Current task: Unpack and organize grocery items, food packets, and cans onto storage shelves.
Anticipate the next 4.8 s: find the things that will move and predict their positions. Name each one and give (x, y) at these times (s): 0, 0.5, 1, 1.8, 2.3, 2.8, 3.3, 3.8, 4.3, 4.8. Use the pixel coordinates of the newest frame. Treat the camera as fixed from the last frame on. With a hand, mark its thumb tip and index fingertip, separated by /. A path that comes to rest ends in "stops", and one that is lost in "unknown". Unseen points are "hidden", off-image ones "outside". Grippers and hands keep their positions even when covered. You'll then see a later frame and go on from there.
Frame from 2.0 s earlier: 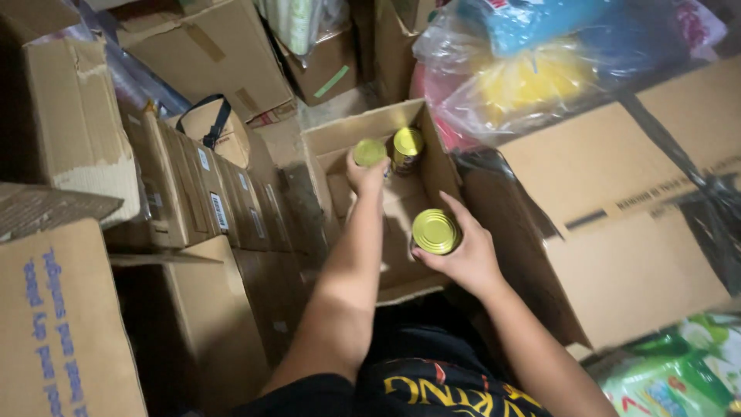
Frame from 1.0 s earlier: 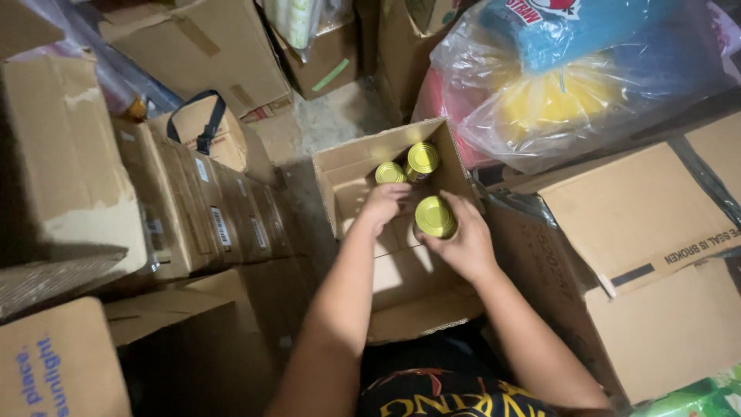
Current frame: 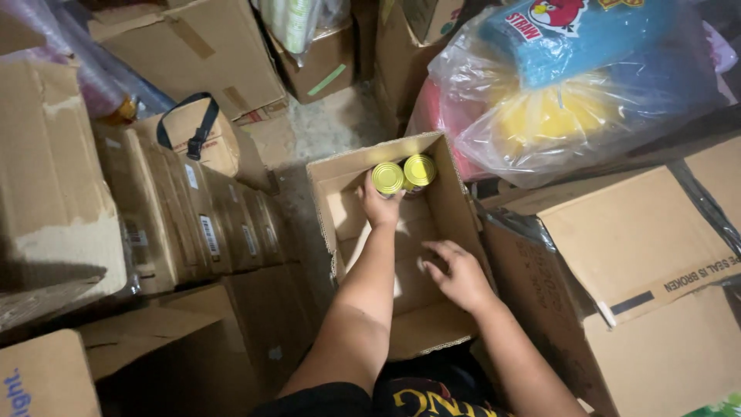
yellow checkered can with gold lid: (387, 181) (387, 178) (427, 200) (586, 289) stops
left hand: (402, 191)/(369, 168) (392, 197)/(363, 177) (440, 161)/(378, 144) outside outside outside outside outside outside outside
right hand: (427, 263)/(426, 241) (430, 272)/(426, 251) (503, 392)/(496, 360) outside outside outside outside outside outside outside

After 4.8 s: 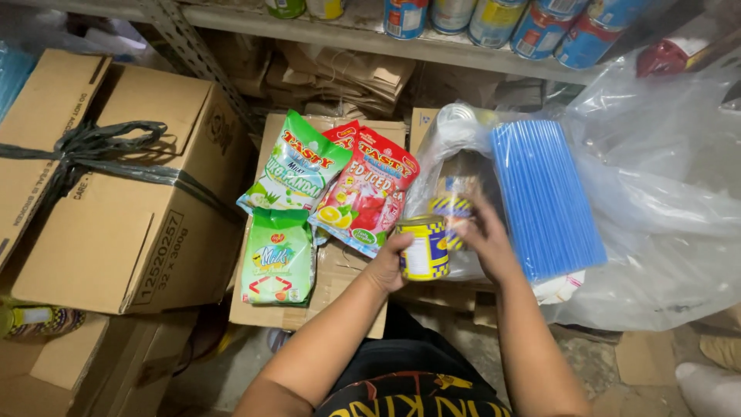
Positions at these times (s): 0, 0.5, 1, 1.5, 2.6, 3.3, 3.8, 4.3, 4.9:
yellow checkered can with gold lid: (423, 248) (413, 260) (411, 255) (407, 255) (384, 263) (371, 256) (312, 276) outside outside
yellow checkered can with gold lid: (452, 220) (457, 249) (452, 242) (447, 242) (424, 241) (412, 234) (358, 237) outside outside
yellow checkered can with gold lid: hidden hidden hidden hidden hidden (467, 141) (454, 175) (348, 201) outside
pack of blue Royal straws: (546, 199) (541, 177) (552, 183) (552, 181) (560, 175) (560, 175) (560, 175) hidden hidden
left hand: (413, 238)/(433, 220) (389, 239)/(440, 239) (387, 234)/(433, 232) (382, 236)/(427, 233) (351, 245)/(401, 233) (340, 240)/(389, 226) (282, 255)/(339, 227) outside/(45, 300) outside
right hand: (463, 231)/(466, 197) (571, 225)/(578, 201) (533, 236)/(569, 184) (586, 216)/(603, 189) (466, 156)/(485, 128) (447, 145)/(481, 124) (478, 171)/(466, 156) (380, 196)/(343, 163) outside

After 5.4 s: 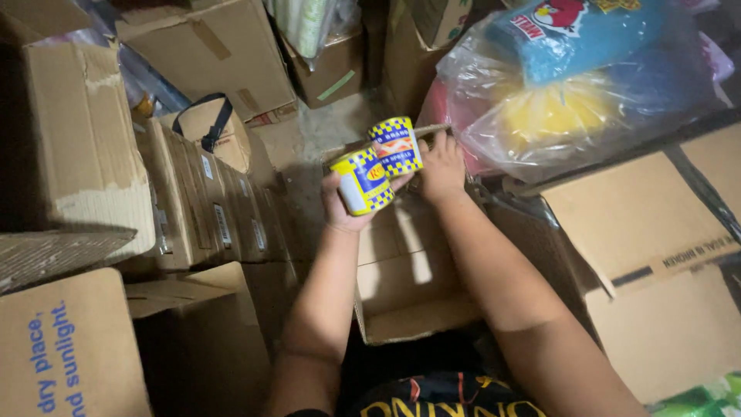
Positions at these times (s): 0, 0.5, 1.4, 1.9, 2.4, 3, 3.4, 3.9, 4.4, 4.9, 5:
yellow checkered can with gold lid: (361, 183) (366, 199) (365, 186) (359, 189) (360, 192) (370, 187) (370, 187) (370, 187) hidden hidden hidden
yellow checkered can with gold lid: (395, 147) (396, 177) (394, 161) (399, 157) (399, 157) (399, 157) (399, 157) (399, 157) hidden hidden hidden
left hand: (330, 173)/(370, 144) (350, 195)/(376, 175) (384, 200)/(366, 166) (383, 192)/(345, 184) (339, 190)/(345, 184) (377, 199)/(365, 202) (412, 146)/(364, 145) outside outside outside outside
right hand: (427, 167)/(422, 145) (406, 180)/(398, 161) (394, 185)/(410, 140) (416, 181)/(416, 153) (429, 196)/(419, 164) (440, 228)/(441, 190) (556, 333)/(568, 314) outside outside outside unknown

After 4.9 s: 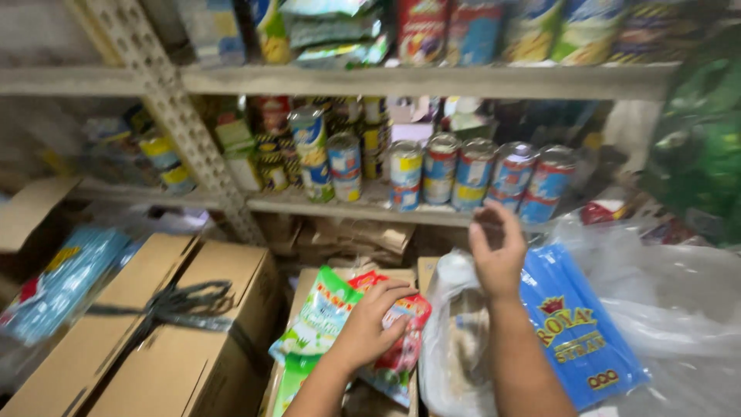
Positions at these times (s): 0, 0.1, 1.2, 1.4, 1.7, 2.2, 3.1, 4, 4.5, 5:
blue and yellow Cow Bell milk can: hidden hidden outside (675, 31) (540, 167) (491, 256) (445, 235) (372, 276) (191, 369) outside
yellow checkered can with gold lid: hidden hidden (677, 38) (677, 38) (677, 38) (646, 38) (516, 216) (433, 262) (266, 332) outside
yellow checkered can with gold lid: hidden hidden hidden hidden outside outside outside (728, 9) (413, 229) (22, 414)
left hand: (407, 321)/(412, 293) (418, 315)/(419, 290) (558, 195)/(566, 150) (581, 176)/(558, 117) (573, 202)/(533, 150) (507, 270)/(485, 233) (412, 227)/(466, 206) (339, 275)/(386, 255) (142, 391)/(223, 318) outside
right hand: (472, 230)/(485, 207) (501, 205)/(518, 179) outside (654, 55)/(735, 23) (577, 155)/(579, 114) (616, 47)/(663, 21) (528, 219)/(522, 185) (669, 42)/outside (424, 247)/(437, 191) (154, 398)/(136, 323)

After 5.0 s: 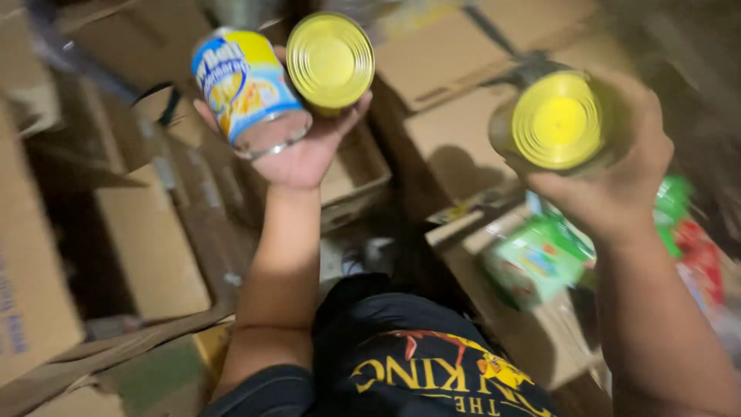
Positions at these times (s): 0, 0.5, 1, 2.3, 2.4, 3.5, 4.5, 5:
blue and yellow Cow Bell milk can: (249, 93) (123, 92) (169, 128) (184, 148) (181, 145) (180, 141) stops
yellow checkered can with gold lid: (330, 63) (162, 51) (190, 90) (210, 116) (209, 113) stops
yellow checkered can with gold lid: (556, 122) (229, 66) (257, 109) (274, 122) (273, 120) (251, 112) stops
left hand: (194, 109)/(278, 66) (91, 109)/(133, 57) (173, 136)/(180, 103) (157, 161)/(186, 124) (154, 158)/(184, 122) (149, 149)/(188, 118) (153, 153)/(188, 119) (146, 150)/(184, 117)
right hand: (521, 167)/(593, 78) (260, 105)/(273, 56) (263, 132)/(290, 108) (280, 147)/(296, 140) (279, 148)/(293, 145) (289, 149)/(302, 148) (282, 120)/(307, 108) (287, 134)/(296, 112)

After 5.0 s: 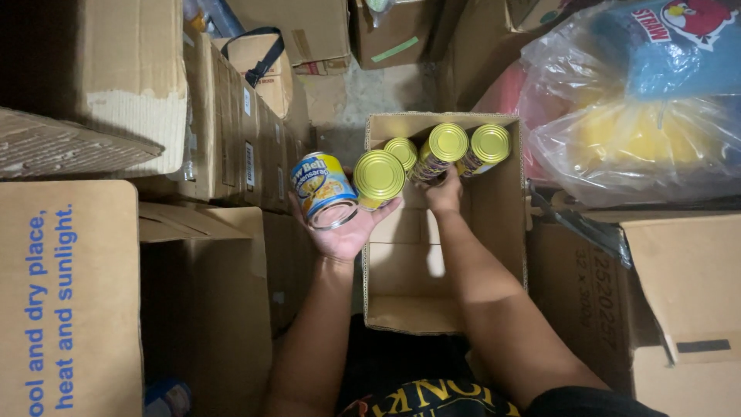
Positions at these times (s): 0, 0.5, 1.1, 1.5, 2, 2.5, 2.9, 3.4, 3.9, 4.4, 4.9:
yellow checkered can with gold lid: (428, 176) (433, 173) (428, 172) hidden hidden hidden hidden hidden hidden hidden outside
blue and yellow Cow Bell milk can: (323, 190) (325, 190) (326, 190) (327, 187) (331, 177) (329, 178) (427, 187) (455, 195) (461, 199) (472, 198) (472, 198)
yellow checkered can with gold lid: (379, 177) (382, 180) (383, 178) (385, 174) (392, 162) (404, 143) (409, 138) stops
left hand: (285, 195)/(340, 160) (288, 196)/(343, 164) (288, 190)/(342, 162) (289, 190)/(344, 163) (291, 179)/(350, 153) (294, 186)/(330, 154) (434, 198)/(419, 159) (461, 207)/(445, 173) (456, 210)/(447, 179) (483, 178)/(477, 161) outside
right hand: (415, 181)/(436, 160) (414, 176)/(437, 164) (420, 175)/(438, 166) (413, 197)/(413, 194) (391, 202)/(376, 128) (409, 173)/(394, 130) (489, 150)/(503, 138) (481, 249)/(481, 237) (488, 274)/(487, 260) (532, 387)/(534, 374) outside

